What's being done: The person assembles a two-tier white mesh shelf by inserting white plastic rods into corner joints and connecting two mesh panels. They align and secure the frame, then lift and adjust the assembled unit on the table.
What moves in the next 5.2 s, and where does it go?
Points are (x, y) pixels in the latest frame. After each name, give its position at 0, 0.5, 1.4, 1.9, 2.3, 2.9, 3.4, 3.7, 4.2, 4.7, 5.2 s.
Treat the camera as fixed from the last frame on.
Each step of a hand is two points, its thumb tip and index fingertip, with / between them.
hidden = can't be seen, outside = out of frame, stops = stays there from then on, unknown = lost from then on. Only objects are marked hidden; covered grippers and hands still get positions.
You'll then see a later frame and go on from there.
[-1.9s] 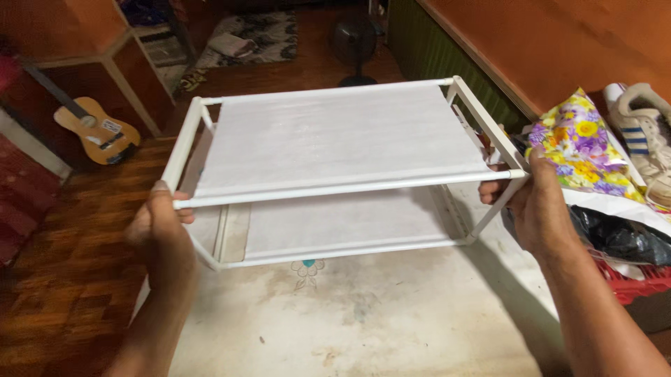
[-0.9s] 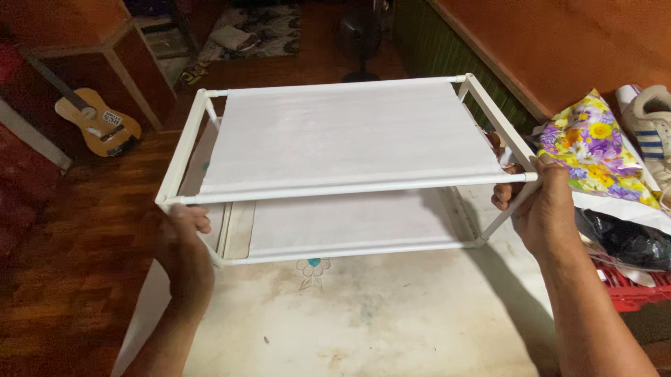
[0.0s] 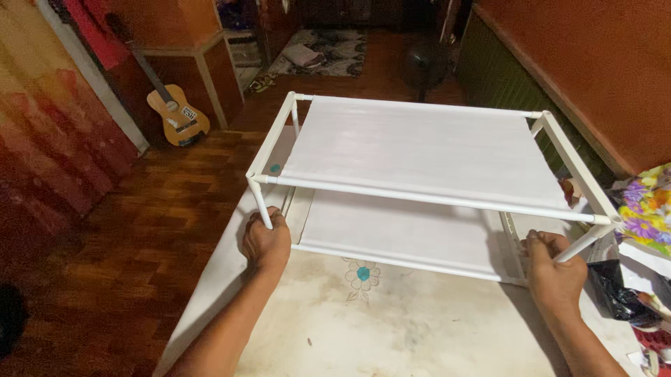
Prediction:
white two-tier mesh shelf: (412, 182) (410, 183) (411, 180) (406, 180) (400, 182) (422, 173) (436, 166) (445, 149) (433, 156) (429, 154) (427, 153)
left hand: (277, 212)/(275, 213) (287, 229)/(278, 220) (288, 233)/(280, 221) (288, 226)/(283, 224) (283, 223)/(281, 224) (263, 210)/(270, 208) (297, 226)/(283, 194) (288, 187)/(285, 182) (295, 186)/(291, 185) (306, 208)/(295, 208) (303, 207)/(293, 205)
right hand: (531, 236)/(527, 241) (511, 264)/(532, 250) (522, 262)/(530, 242) (530, 258)/(537, 240) (534, 255)/(534, 244) (591, 243)/(573, 260) (627, 228)/(614, 250) (650, 183)/(634, 201) (652, 150)/(619, 163) (533, 233)/(540, 232) (528, 234)/(546, 235)

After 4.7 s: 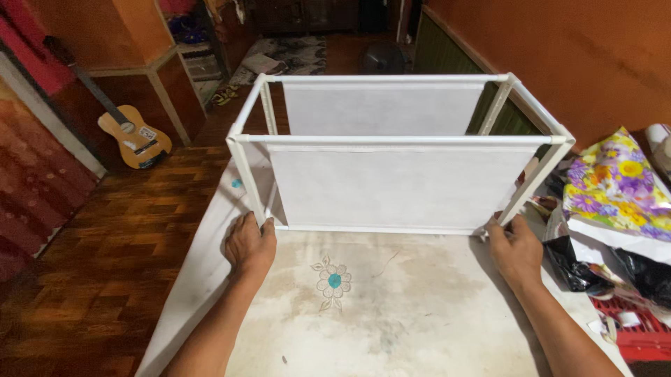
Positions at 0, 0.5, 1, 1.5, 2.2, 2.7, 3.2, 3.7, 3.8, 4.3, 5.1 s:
white two-tier mesh shelf: (388, 155) (386, 154) (391, 153) (393, 161) (399, 164) (402, 165) (399, 164) (397, 164) (396, 164) (387, 168) (393, 166)
left hand: (269, 222)/(258, 223) (266, 220)/(256, 220) (269, 213)/(262, 228) (271, 216)/(266, 240) (269, 220)/(264, 224) (272, 220)/(269, 225) (276, 221)/(271, 218) (275, 218)/(275, 220) (282, 218)/(276, 223) (279, 216)/(279, 230) (277, 222)/(271, 217)
right hand: (493, 222)/(500, 220) (488, 224)/(505, 223) (409, 243)/(417, 242) (295, 249)/(284, 230) (290, 253)/(292, 245) (289, 254)/(291, 249) (298, 254)/(294, 247) (284, 250)/(280, 232) (279, 235)/(280, 217) (293, 163)/(298, 145) (284, 255)/(275, 232)

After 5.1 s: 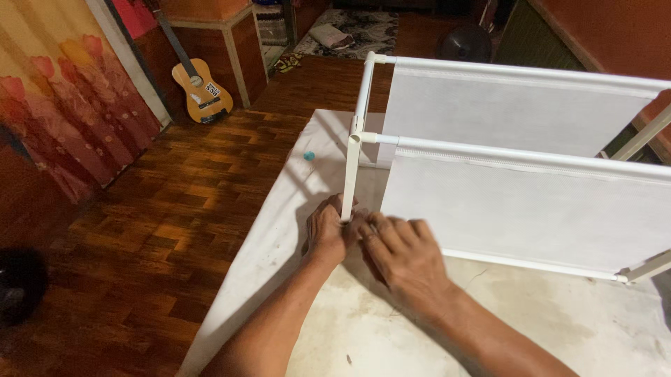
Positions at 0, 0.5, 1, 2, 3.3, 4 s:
white two-tier mesh shelf: (516, 170) (515, 168) (514, 156) (514, 161) (524, 163) (521, 162)
left hand: (360, 210)/(352, 203) (354, 199)/(349, 206) (353, 198)/(348, 203) (344, 212)/(342, 208) (354, 201)/(347, 200) (347, 205)/(344, 213)
right hand: (374, 251)/(370, 224) (383, 255)/(373, 236) (380, 254)/(369, 230) (367, 248)/(366, 239) (375, 246)/(371, 229) (378, 246)/(373, 236)

